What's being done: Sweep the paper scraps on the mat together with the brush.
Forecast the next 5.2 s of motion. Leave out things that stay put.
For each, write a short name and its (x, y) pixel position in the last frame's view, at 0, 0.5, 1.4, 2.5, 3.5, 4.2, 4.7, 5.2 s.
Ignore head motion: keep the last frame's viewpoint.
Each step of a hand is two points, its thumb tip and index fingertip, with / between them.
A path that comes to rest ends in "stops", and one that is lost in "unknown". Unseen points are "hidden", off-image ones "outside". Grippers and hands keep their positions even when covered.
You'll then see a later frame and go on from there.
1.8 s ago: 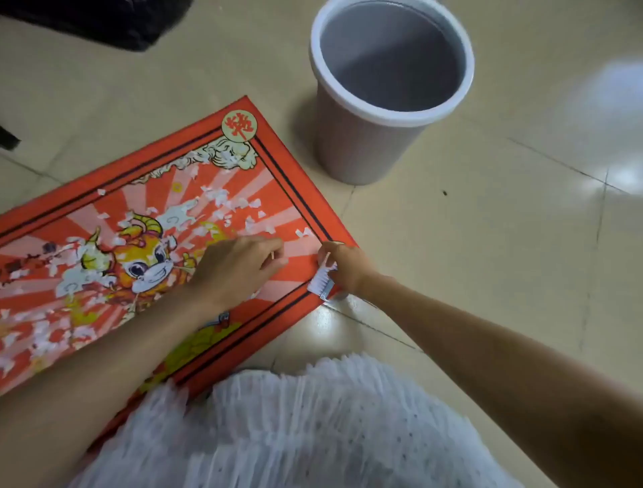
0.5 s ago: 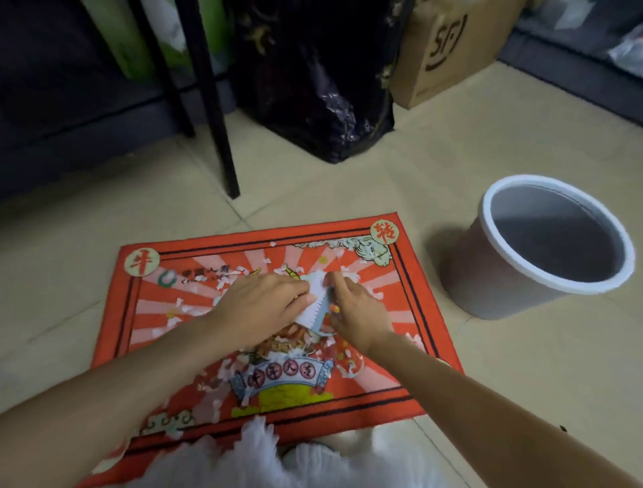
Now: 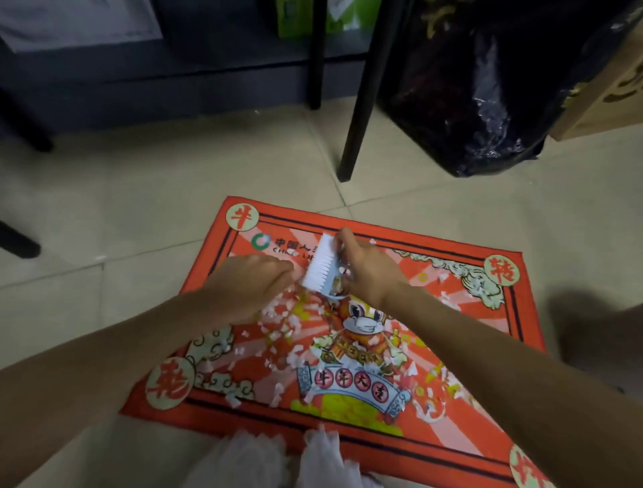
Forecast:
small white and blue scrub brush: (323, 266) (236, 298) (188, 374) (211, 349) (218, 344) (248, 324) (247, 330) (255, 319)
white paper scraps: (337, 337) (337, 337) (337, 337) (337, 337) (337, 337) (328, 322) (324, 299) (327, 329)
left hand: (295, 268)/(286, 280) (214, 309)/(206, 320) (178, 379)/(173, 351) (192, 381)/(190, 347) (208, 372)/(206, 338) (216, 368)/(216, 330) (214, 367)/(211, 327) (211, 372)/(209, 333)
right hand: (343, 279)/(341, 249) (255, 300)/(247, 275) (199, 351)/(164, 334) (225, 338)/(212, 331) (230, 336)/(221, 329) (261, 315)/(252, 306) (256, 319)/(246, 302) (266, 312)/(260, 301)

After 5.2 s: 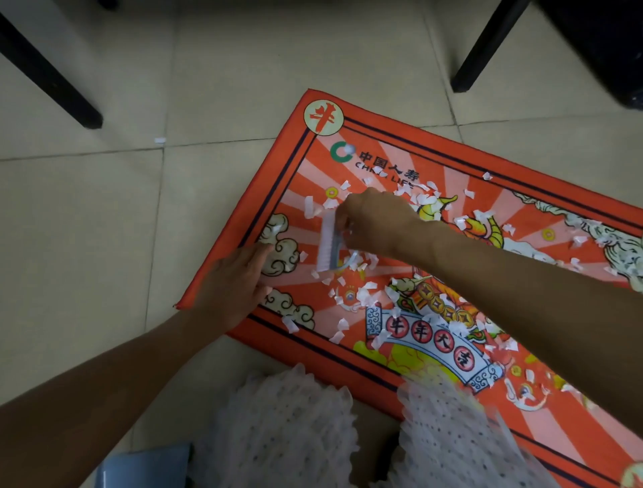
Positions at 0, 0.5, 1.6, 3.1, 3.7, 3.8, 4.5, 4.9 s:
small white and blue scrub brush: (330, 239) (286, 311) (275, 319) (316, 309) (295, 312) (300, 314) (321, 296) (375, 277)
white paper scraps: (407, 272) (417, 255) (415, 241) (427, 244) (429, 246) (430, 246) (427, 244) (435, 284)
left hand: (269, 289)/(271, 246) (255, 315)/(258, 269) (275, 342)/(252, 264) (284, 343)/(262, 259) (297, 351)/(276, 257) (297, 357)/(279, 259) (317, 344)/(291, 255) (327, 352)/(310, 260)
right hand: (345, 233)/(338, 220) (303, 300)/(289, 297) (289, 297)/(267, 300) (308, 285)/(301, 275) (307, 295)/(284, 290) (311, 297)/(293, 291) (341, 284)/(314, 277) (391, 264)/(377, 252)

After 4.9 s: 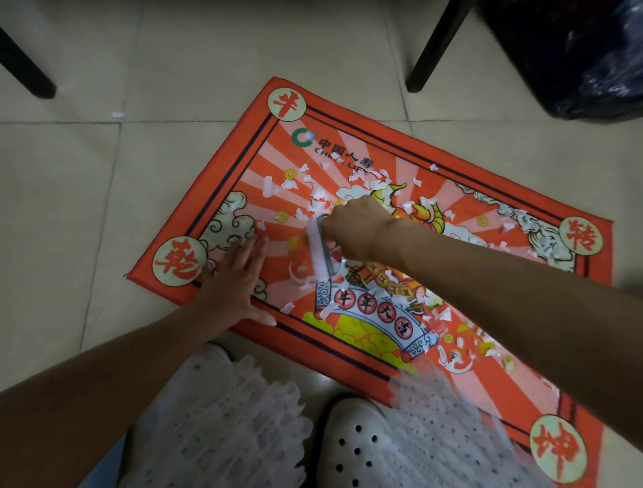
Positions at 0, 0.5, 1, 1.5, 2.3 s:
small white and blue scrub brush: (321, 249) (333, 243) (294, 287) (351, 248) (363, 262)
white paper scraps: (377, 257) (387, 263) (391, 239) (400, 270) (401, 274)
right hand: (336, 236)/(324, 227) (361, 231)/(335, 229) (309, 272)/(296, 268) (363, 231)/(352, 219) (363, 234)/(354, 221)

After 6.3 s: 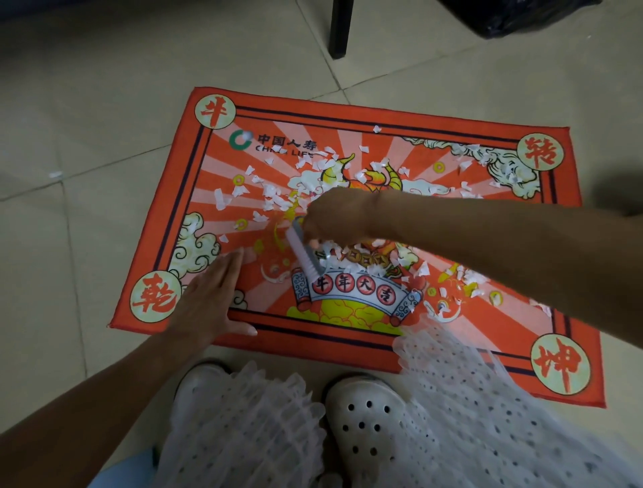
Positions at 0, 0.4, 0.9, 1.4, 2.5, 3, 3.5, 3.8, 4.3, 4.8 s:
small white and blue scrub brush: (304, 251) (304, 229) (323, 229) (266, 244) (248, 256) (309, 250) (295, 202) (220, 207) (215, 211) (289, 193)
white paper scraps: (362, 252) (365, 242) (362, 244) (357, 249) (354, 207) (362, 248) (352, 228) (348, 229) (342, 228) (349, 219)
left hand: (261, 337)/(236, 248) (262, 330)/(236, 245) (273, 328)/(247, 243) (269, 316)/(238, 240) (268, 316)/(233, 241) (268, 316)/(231, 237) (262, 301)/(221, 236) (238, 277)/(189, 225) (242, 263)/(201, 214) (245, 259)/(209, 205)
right hand: (322, 234)/(306, 238) (323, 213)/(307, 220) (343, 214)/(327, 220) (280, 232)/(263, 237) (262, 244)/(236, 240) (313, 221)/(296, 221) (309, 191)/(299, 197) (239, 191)/(226, 197) (226, 192)/(210, 195) (307, 174)/(285, 183)

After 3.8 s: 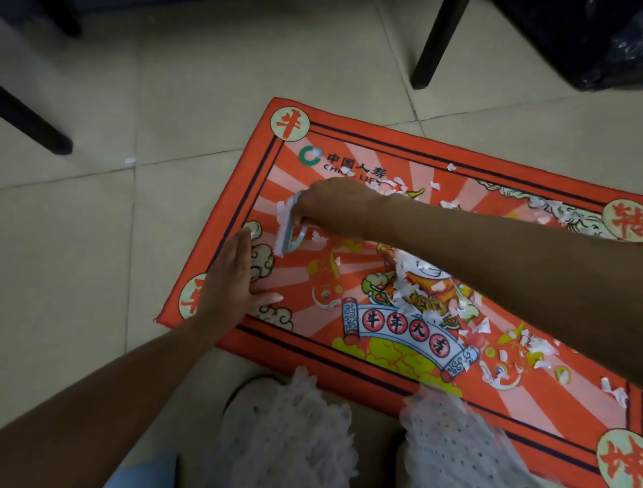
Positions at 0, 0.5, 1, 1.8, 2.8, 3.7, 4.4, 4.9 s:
small white and blue scrub brush: (288, 224) (281, 227) (358, 221) (272, 242) (310, 228) (278, 242) (329, 224) (280, 243)
white paper scraps: (417, 272) (409, 268) (417, 260) (409, 278) (412, 274) (404, 278) (411, 261) (406, 266)
left hand: (290, 297)/(249, 233) (295, 282)/(261, 223) (300, 279)/(271, 216) (286, 292)/(257, 225) (295, 288)/(270, 221) (288, 288)/(261, 223) (293, 287)/(272, 218) (292, 279)/(266, 222)
right hand: (311, 212)/(296, 215) (296, 209)/(278, 210) (381, 205)/(355, 210) (293, 234)/(259, 233) (343, 224)/(288, 215) (302, 235)/(259, 231) (365, 219)/(306, 209) (285, 217)/(277, 220)

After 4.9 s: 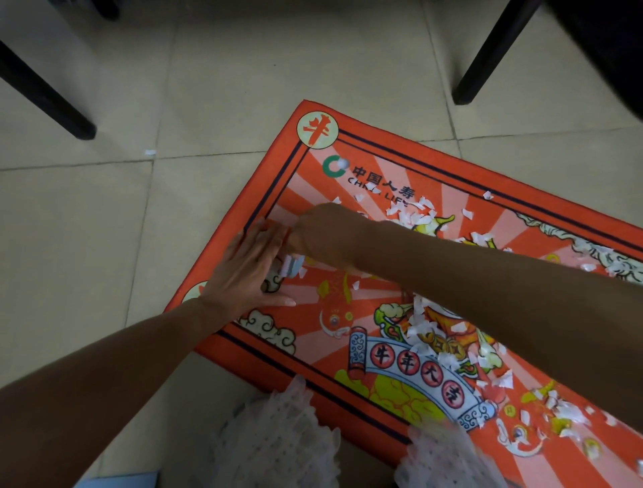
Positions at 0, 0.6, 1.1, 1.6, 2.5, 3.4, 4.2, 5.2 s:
small white and blue scrub brush: (291, 263) (329, 260) (406, 278) (372, 215) (324, 159) (362, 205) (329, 160) (327, 160)
white paper scraps: (427, 307) (433, 302) (437, 304) (438, 278) (417, 254) stops
left hand: (300, 301)/(279, 234) (313, 305)/(296, 231) (324, 310)/(319, 224) (329, 281)/(316, 204) (331, 241)/(303, 174) (331, 247)/(310, 174) (331, 237)/(301, 172) (322, 244)/(296, 174)
right hand: (299, 236)/(291, 236) (330, 229)/(317, 225) (416, 246)/(396, 246) (397, 189)/(370, 192) (351, 146)/(307, 143) (387, 181)/(322, 183) (342, 150)/(293, 152) (324, 154)/(302, 141)

